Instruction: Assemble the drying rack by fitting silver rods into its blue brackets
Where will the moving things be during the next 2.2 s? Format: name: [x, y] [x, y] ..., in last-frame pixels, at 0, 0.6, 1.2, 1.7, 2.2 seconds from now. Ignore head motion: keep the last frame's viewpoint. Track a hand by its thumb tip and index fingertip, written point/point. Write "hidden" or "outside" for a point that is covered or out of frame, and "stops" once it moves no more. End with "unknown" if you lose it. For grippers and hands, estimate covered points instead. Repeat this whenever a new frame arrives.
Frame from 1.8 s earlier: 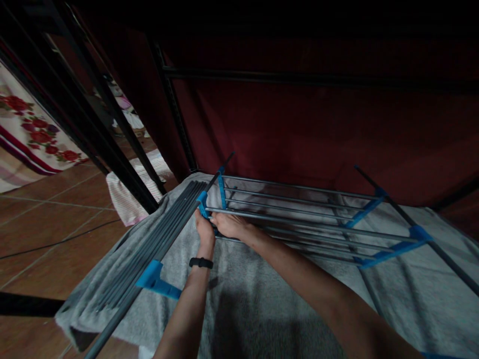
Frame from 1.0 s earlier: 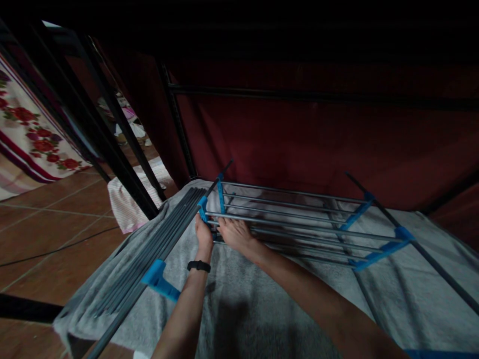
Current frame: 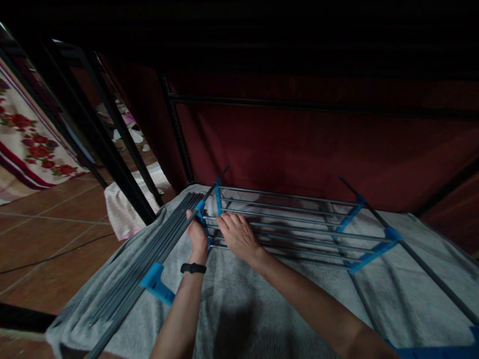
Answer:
right hand: [222, 229]/[216, 224] [225, 218]/[221, 219] stops

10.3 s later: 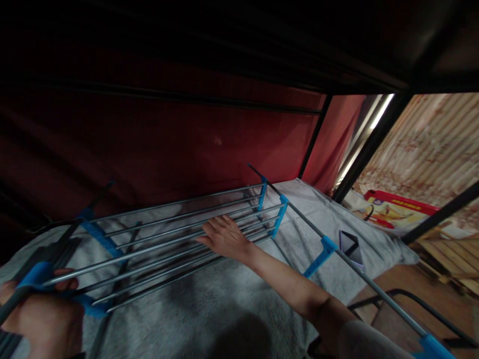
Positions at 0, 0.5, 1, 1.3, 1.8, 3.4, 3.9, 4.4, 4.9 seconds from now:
right hand: [196, 241]/[207, 235] [194, 240]/[205, 234] [198, 238]/[208, 236] [201, 241]/[201, 233] [207, 253]/[203, 248] [287, 229]/[287, 222] [280, 206]/[277, 202] stops

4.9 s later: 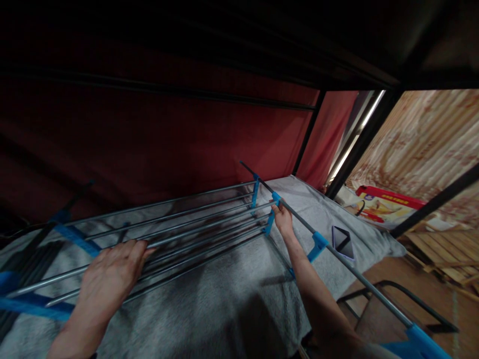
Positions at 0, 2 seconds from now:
left hand: [151, 253]/[142, 257] [92, 319]/[84, 316]
right hand: [272, 204]/[269, 199] [267, 236]/[265, 230]

